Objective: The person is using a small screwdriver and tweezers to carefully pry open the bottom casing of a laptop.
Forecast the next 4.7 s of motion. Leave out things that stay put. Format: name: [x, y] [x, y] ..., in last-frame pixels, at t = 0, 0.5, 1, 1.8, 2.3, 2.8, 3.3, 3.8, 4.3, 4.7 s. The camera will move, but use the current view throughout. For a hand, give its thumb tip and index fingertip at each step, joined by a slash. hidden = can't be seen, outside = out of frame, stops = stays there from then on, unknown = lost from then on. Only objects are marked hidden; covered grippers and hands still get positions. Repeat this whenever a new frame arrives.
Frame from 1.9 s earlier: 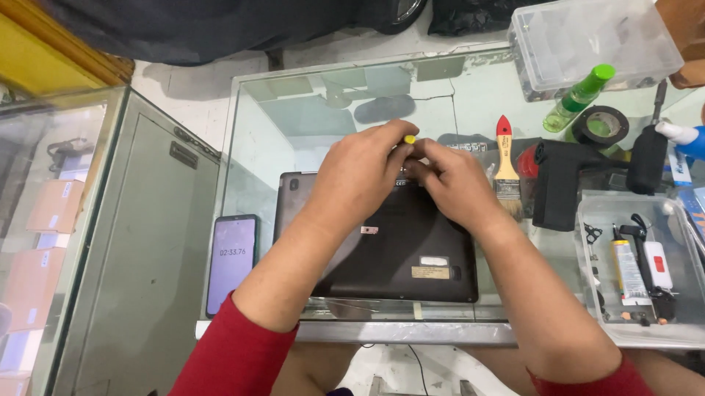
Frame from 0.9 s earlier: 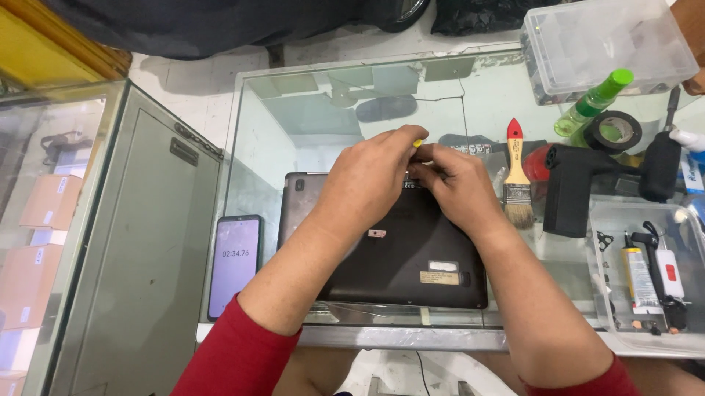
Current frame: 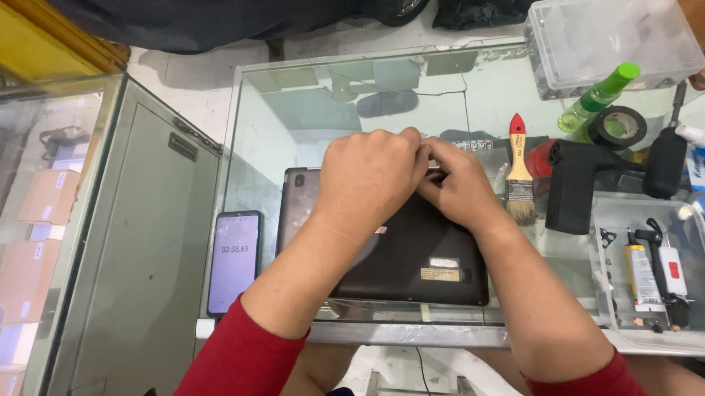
small black screwdriver with yellow cap: [413, 150] [414, 149] [415, 146] [419, 139] [418, 140] [416, 148] [425, 142] [446, 127] [443, 133] [449, 131]
curved metal tweezers: [329, 309] [385, 287] [389, 241] [396, 177] [399, 177] [397, 179] [398, 172] [365, 173] [391, 327] [391, 324]
left hand: [413, 150]/[401, 152] [373, 310]/[380, 303] [369, 310]/[378, 291] [388, 186]/[390, 176] [390, 183]/[392, 176] [386, 185]/[393, 182] [386, 179]/[389, 173] [366, 173]/[368, 169] [389, 330]/[389, 320] [389, 327]/[386, 317]
right hand: [405, 174]/[408, 155] [414, 160]/[401, 146] [413, 159]/[400, 141] [415, 154]/[407, 136] [416, 154]/[406, 139] [412, 159]/[406, 146] [416, 154]/[412, 143] [437, 137]/[434, 129] [436, 145]/[434, 138] [440, 145]/[438, 138]

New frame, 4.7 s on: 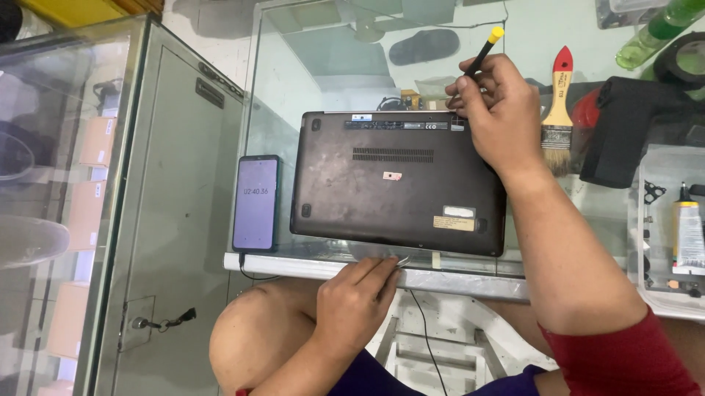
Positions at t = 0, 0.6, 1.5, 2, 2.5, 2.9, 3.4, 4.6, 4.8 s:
small black screwdriver with yellow cap: [476, 64] [528, 58] [508, 71] [512, 67] [523, 58] [513, 60] [508, 62] [368, 81] [369, 82]
curved metal tweezers: [397, 265] [442, 150] [461, 123] [479, 109] [479, 110] [412, 189] [396, 256] [329, 210] [331, 208]
left hand: [396, 269]/[394, 260] [439, 158]/[440, 145] [453, 129]/[458, 119] [466, 114]/[469, 110] [468, 117]/[474, 110] [407, 197]/[412, 187] [383, 252]/[389, 255] [329, 216]/[338, 206] [329, 213]/[338, 204]
right hand: [464, 80]/[463, 73] [513, 76]/[512, 63] [505, 84]/[493, 70] [511, 83]/[498, 70] [515, 76]/[504, 62] [506, 77]/[498, 69] [500, 79]/[494, 72] [360, 97]/[351, 85] [364, 97]/[354, 85]

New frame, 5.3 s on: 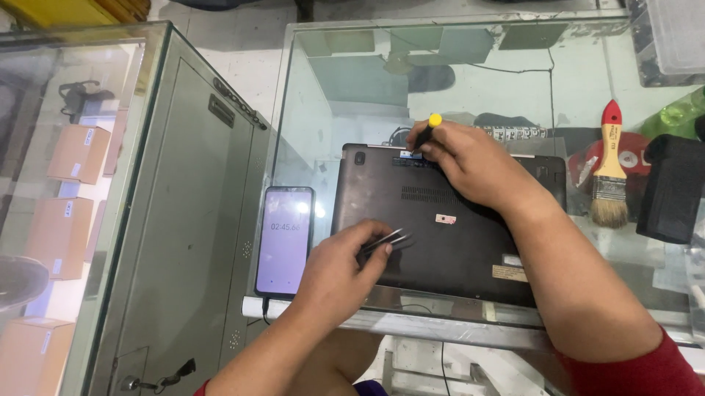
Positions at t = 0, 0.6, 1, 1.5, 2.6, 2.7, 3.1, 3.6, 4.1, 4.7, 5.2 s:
small black screwdriver with yellow cap: [424, 135] [428, 136] [437, 124] [438, 124] [439, 120] stops
curved metal tweezers: [384, 241] [397, 160] [402, 157] [398, 157] [403, 158] [403, 157] [404, 154] [394, 153] [404, 156] stops
left hand: [385, 249]/[391, 235] [389, 168]/[394, 159] [393, 166]/[398, 157] [386, 167]/[393, 157] [394, 160]/[398, 157] [394, 160]/[398, 156] [389, 165]/[393, 161] [390, 157]/[390, 152] [395, 164]/[397, 157] [395, 166]/[400, 160] [393, 166]/[400, 153]
right hand: [424, 146]/[414, 143] [425, 144]/[412, 143] [434, 134]/[420, 134] [436, 135]/[421, 129] [432, 135]/[423, 128] stops

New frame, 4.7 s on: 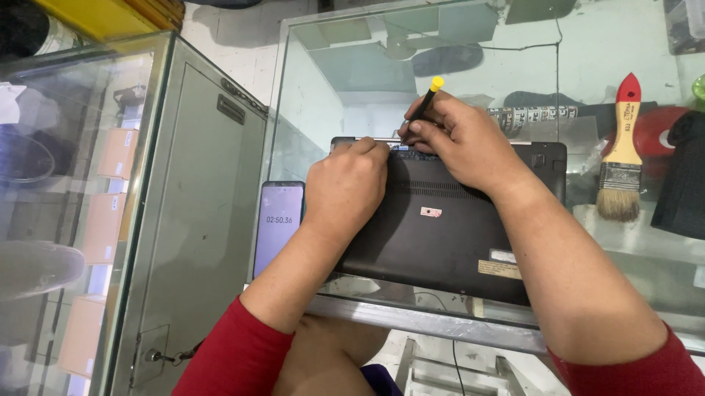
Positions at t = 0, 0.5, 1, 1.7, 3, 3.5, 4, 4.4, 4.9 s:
small black screwdriver with yellow cap: [422, 107] [422, 105] [422, 106] [419, 108] [416, 114] [439, 91] [428, 102] [426, 103] [421, 109]
curved metal tweezers: [390, 148] [390, 148] hidden hidden [388, 148] [369, 148] [385, 150] stops
left hand: [376, 159]/[382, 153] [374, 159]/[383, 146] [374, 165]/[385, 152] [374, 159]/[378, 158] [373, 161]/[375, 157] [370, 156]/[368, 134] [378, 156]/[383, 147] stops
right hand: [414, 125]/[406, 117] [415, 124]/[407, 117] [416, 123]/[407, 115] [409, 125]/[401, 118] [410, 131]/[403, 124] [429, 105]/[425, 102] [418, 119]/[414, 112] [415, 120]/[411, 112] [410, 125]/[404, 118]

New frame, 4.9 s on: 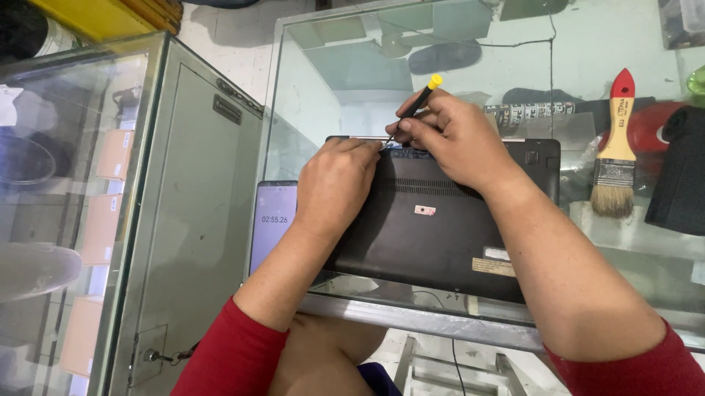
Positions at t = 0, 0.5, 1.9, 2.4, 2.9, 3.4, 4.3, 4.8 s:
small black screwdriver with yellow cap: [414, 107] [416, 106] [419, 112] [436, 90] [406, 100] [416, 86] [346, 93] [347, 90]
curved metal tweezers: [379, 148] [380, 148] [382, 145] [345, 137] [304, 147] [306, 150] [308, 150] [312, 148]
left hand: [372, 152]/[378, 146] [373, 153]/[378, 146] [377, 152]/[384, 140] [344, 145]/[343, 140] [305, 153]/[303, 156] [305, 155]/[307, 153] [305, 155]/[312, 147] [309, 153]/[316, 143]
right hand: [403, 123]/[397, 115] [406, 123]/[400, 115] [404, 123]/[404, 126] [423, 103]/[420, 104] [398, 119]/[413, 122] [405, 104]/[416, 109] [338, 108]/[337, 99] [337, 107]/[337, 100]

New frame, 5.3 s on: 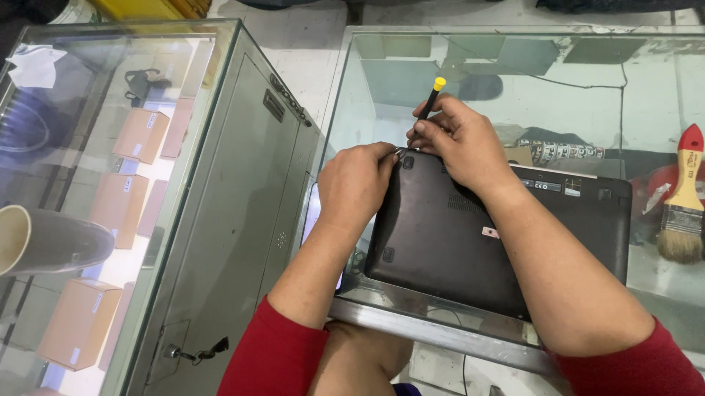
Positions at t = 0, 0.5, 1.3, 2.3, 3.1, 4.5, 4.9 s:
left hand: [389, 159]/[392, 151] [390, 159]/[394, 151] [382, 158]/[396, 155] [387, 158]/[398, 151] [373, 153]/[380, 157] [392, 157]/[392, 154] [393, 157]/[393, 154]
right hand: [415, 123]/[412, 115] [415, 124]/[412, 114] [421, 122]/[419, 114] [420, 123]/[418, 112] [429, 118]/[426, 109] [424, 121]/[423, 112] [424, 121]/[422, 113]

